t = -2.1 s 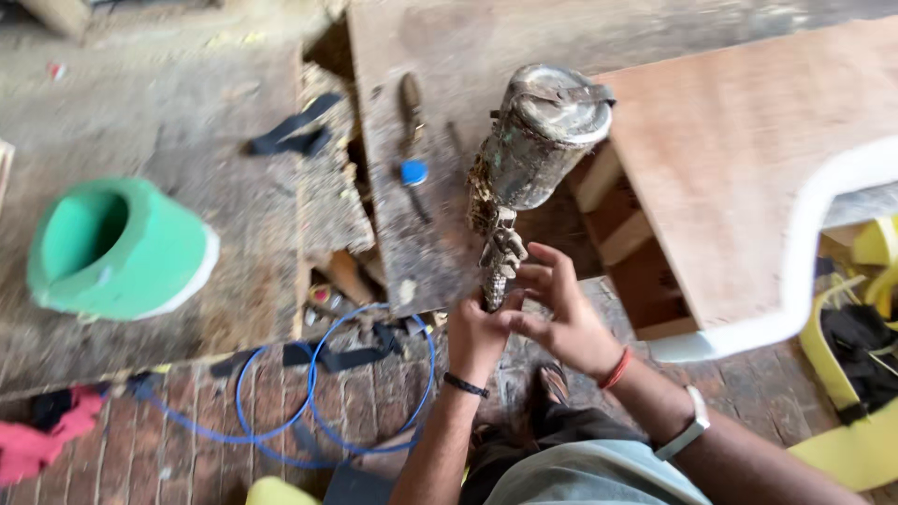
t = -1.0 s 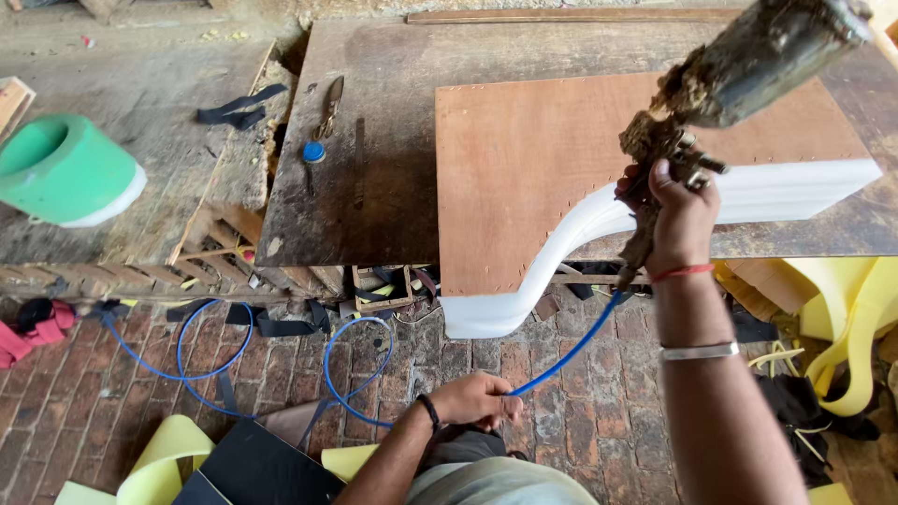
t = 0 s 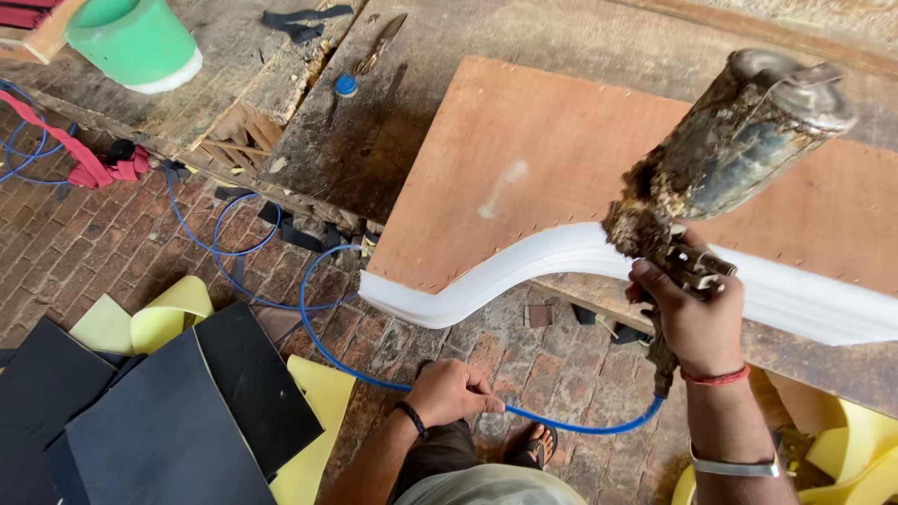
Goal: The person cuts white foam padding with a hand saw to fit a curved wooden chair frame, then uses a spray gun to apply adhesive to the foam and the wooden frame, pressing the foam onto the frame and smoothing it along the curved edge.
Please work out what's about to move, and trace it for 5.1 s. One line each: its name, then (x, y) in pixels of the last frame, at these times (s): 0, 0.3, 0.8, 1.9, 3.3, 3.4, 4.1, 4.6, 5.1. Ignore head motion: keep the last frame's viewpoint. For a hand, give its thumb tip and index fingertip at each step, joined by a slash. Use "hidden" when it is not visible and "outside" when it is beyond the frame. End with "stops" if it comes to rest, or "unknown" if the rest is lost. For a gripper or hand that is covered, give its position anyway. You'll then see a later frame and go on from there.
glue-crusted metal spray gun: (688, 199) (756, 209) outside outside (623, 309) (621, 324) (590, 353) (605, 384) (632, 361)
blue air hose: (516, 412) (531, 399) (602, 426) (649, 493) (497, 465) (493, 469) (444, 480) (449, 494) (478, 487)
left hand: (502, 410)/(486, 402) (517, 398)/(497, 390) (581, 417)/(564, 409) (617, 472)/(602, 455) (488, 460)/(481, 428) (486, 464)/(480, 430) (442, 475)/(441, 441) (448, 485)/(449, 450) (473, 476)/(469, 442)
right hand: (640, 264)/(653, 233) (699, 263)/(710, 249) (887, 345)/outside outside (596, 383)/(596, 364) (591, 398)/(589, 383) (550, 417)/(559, 397) (557, 444)/(565, 427) (591, 419)/(601, 396)

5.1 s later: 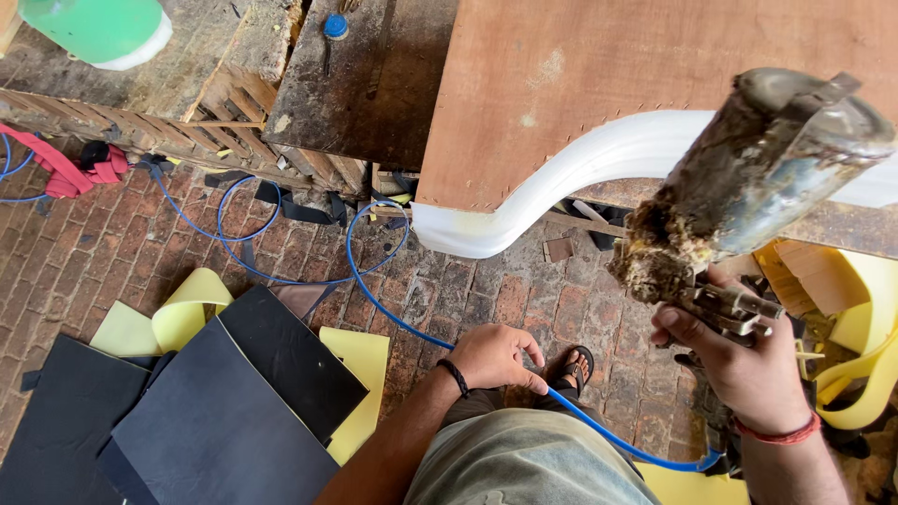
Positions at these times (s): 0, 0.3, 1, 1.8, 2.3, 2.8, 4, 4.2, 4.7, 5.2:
glue-crusted metal spray gun: (704, 245) (735, 203) (692, 178) (767, 162) (822, 166) (864, 181) outside outside outside outside
blue air hose: (557, 398) (560, 378) (516, 322) (545, 315) (559, 313) (565, 311) (613, 302) (620, 303) (651, 320) (651, 317)
left hand: (544, 394)/(532, 365) (541, 377)/(526, 361) (502, 319)/(470, 310) (530, 310)/(503, 304) (539, 308)/(512, 300) (543, 306)/(516, 294) (577, 295)/(556, 285) (584, 297)/(561, 287) (610, 310)/(589, 299) (607, 308)/(586, 298)
right hand: (669, 309)/(673, 287) (702, 262)/(701, 235) (676, 243)/(670, 235) (733, 231)/(734, 216) (775, 230)/(779, 209) (798, 242)/(798, 233) outside outside outside outside

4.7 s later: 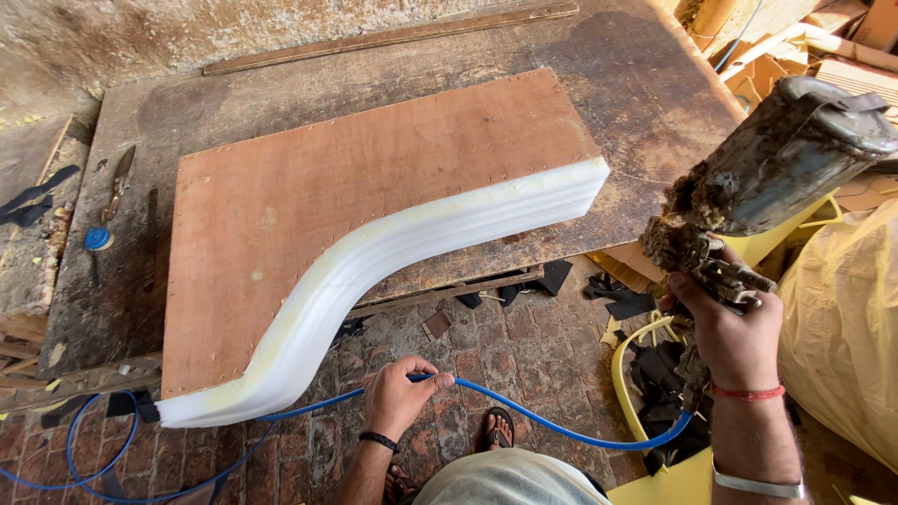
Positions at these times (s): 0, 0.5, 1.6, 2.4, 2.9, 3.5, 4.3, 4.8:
glue-crusted metal spray gun: (727, 220) (753, 202) (453, 216) (648, 196) (760, 215) (611, 225) (523, 302) (534, 269)
blue air hose: (466, 384) (466, 381) (404, 431) (435, 398) (469, 391) (432, 436) outside outside
curved wooden chair frame with white foam: (358, 222) (358, 222) (358, 222) (358, 222) (358, 222) (358, 222) (360, 206) (332, 207)
left hand: (452, 381)/(433, 379) (450, 381)/(432, 379) (401, 426)/(381, 430) (428, 392)/(409, 394) (458, 388)/(439, 386) (421, 432)/(404, 422) (295, 391)/(287, 364) (162, 302)/(189, 264)
right hand: (676, 272)/(688, 235) (699, 250)/(714, 220) (468, 273)/(462, 257) (620, 251)/(625, 223) (704, 264)/(723, 233) (599, 276)/(593, 252) (496, 360)/(497, 336) (498, 334)/(500, 313)

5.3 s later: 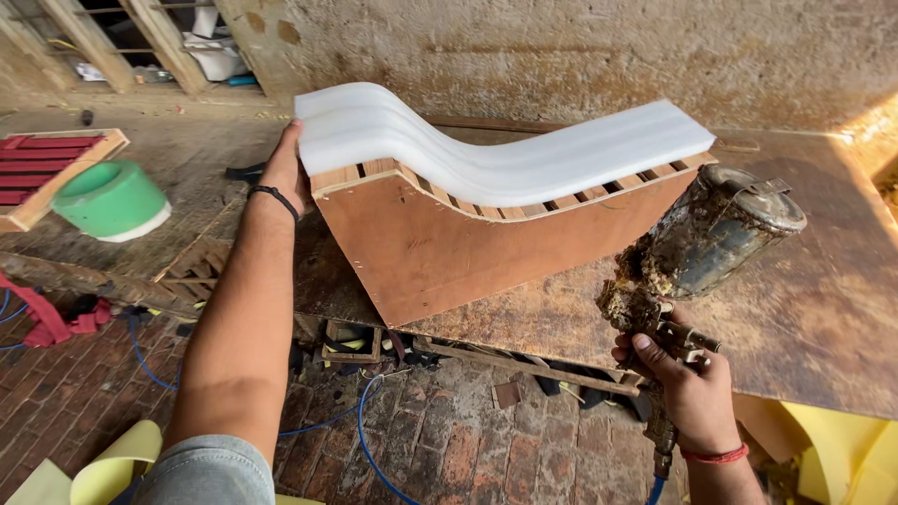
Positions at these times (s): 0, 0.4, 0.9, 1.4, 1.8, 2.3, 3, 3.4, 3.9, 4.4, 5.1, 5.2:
glue-crusted metal spray gun: (671, 283) (632, 181) (618, 111) (571, 88) (615, 91) (686, 87) (789, 68) (829, 105) (791, 132) (670, 154) (568, 115) (572, 100)
blue air hose: (386, 478) (464, 437) (455, 356) (497, 337) (527, 321) (552, 315) (587, 308) (601, 318) (590, 327) (553, 345) (498, 345) (495, 339)
curved wooden chair frame with white foam: (484, 217) (493, 194) stops
left hand: (298, 109)/(324, 126) (439, 310)/(445, 310) (438, 369)/(426, 378) (474, 357)/(461, 364) (506, 339)/(493, 345) (533, 332)/(515, 338) (569, 323)/(557, 329) (581, 331)/(568, 334) (572, 339)/(558, 339) (536, 351)/(521, 346) (481, 360)/(464, 359) (476, 355)/(460, 354)
right hand: (645, 338)/(649, 309) (605, 226)/(599, 217) (601, 156)/(602, 153) (570, 132)/(569, 134) (607, 137)/(607, 136) (671, 134)/(673, 131) (761, 115)/(762, 112) (798, 150)/(799, 146) (773, 180)/(774, 176) (669, 198)/(666, 197) (576, 162)/(570, 156) (573, 150)/(570, 146)

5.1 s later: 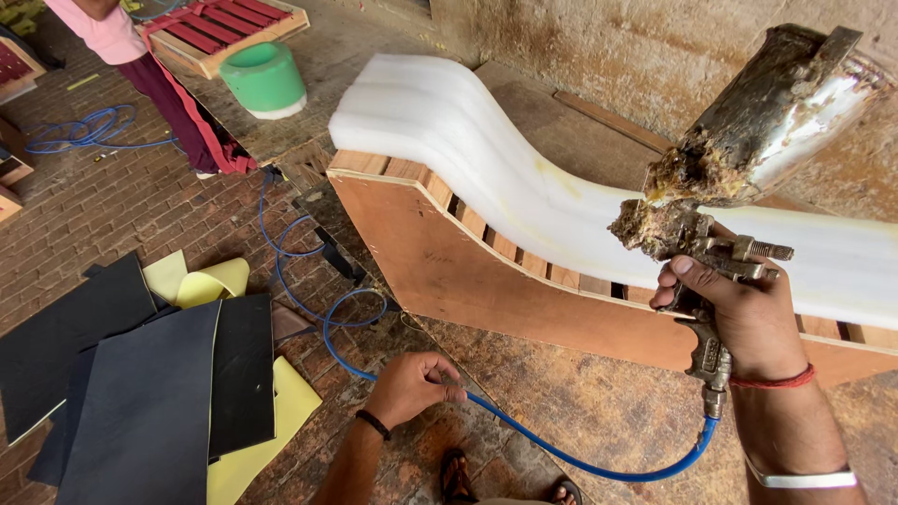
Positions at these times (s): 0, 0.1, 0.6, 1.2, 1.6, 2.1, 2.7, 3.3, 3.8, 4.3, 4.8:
glue-crusted metal spray gun: (709, 194) (725, 176) (765, 232) (853, 311) outside outside outside (693, 171) (633, 68) (519, 9) outside
blue air hose: (477, 400) (477, 393) (512, 396) (561, 414) (578, 398) (608, 421) (633, 429) (490, 376) (453, 347) (433, 325) (432, 307)
left hand: (465, 396)/(454, 381) (462, 388)/(452, 375) (500, 389)/(486, 373) (548, 407)/(538, 384) (557, 391)/(545, 376) (585, 409)/(574, 394) (613, 419)/(598, 402) (469, 371)/(453, 352) (436, 343)/(424, 330) (422, 326)/(415, 315) (421, 309)/(415, 304)
right hand: (682, 258)/(682, 245) (688, 240)/(690, 233) (724, 296)/(728, 277) (801, 370)/(796, 365) (894, 400)/outside outside outside (674, 241)/(674, 230) (620, 154)/(619, 141) (533, 90)/(530, 74) (522, 35)/(517, 35)

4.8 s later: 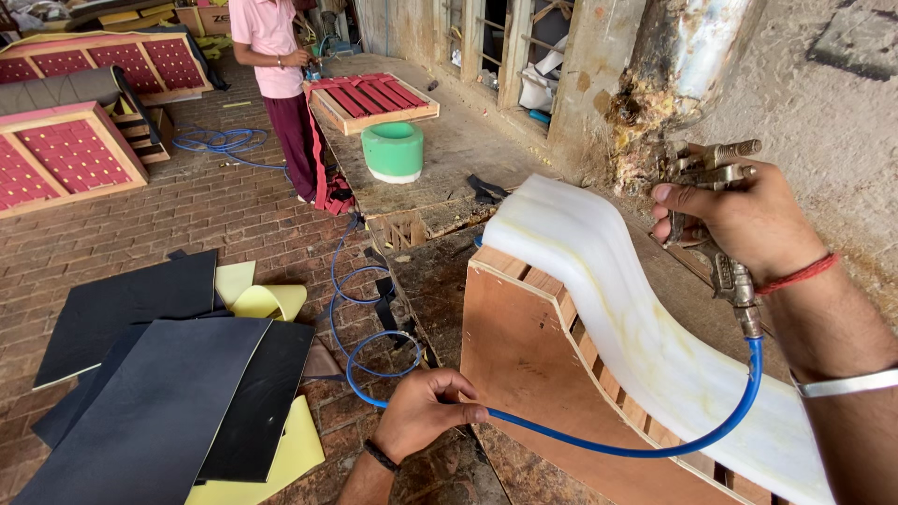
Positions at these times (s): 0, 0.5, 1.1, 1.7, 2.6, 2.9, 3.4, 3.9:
glue-crusted metal spray gun: (676, 133) (724, 151) (807, 288) (846, 225) (815, 208) (839, 213) (897, 365) outside
blue air hose: (501, 415) (514, 419) (553, 480) (569, 471) (568, 471) (556, 464) (568, 501) outside
left hand: (482, 411)/(474, 402) (495, 414)/(486, 403) (535, 472)/(522, 445) (546, 460)/(530, 437) (544, 464)/(525, 441) (535, 456)/(520, 435) (551, 489)/(535, 454) outside
right hand: (669, 191)/(661, 188) (713, 205)/(706, 203) (795, 356)/(788, 350) (825, 300)/(819, 285) (796, 283)/(790, 279) (813, 288)/(813, 275) (851, 449)/(850, 428) outside

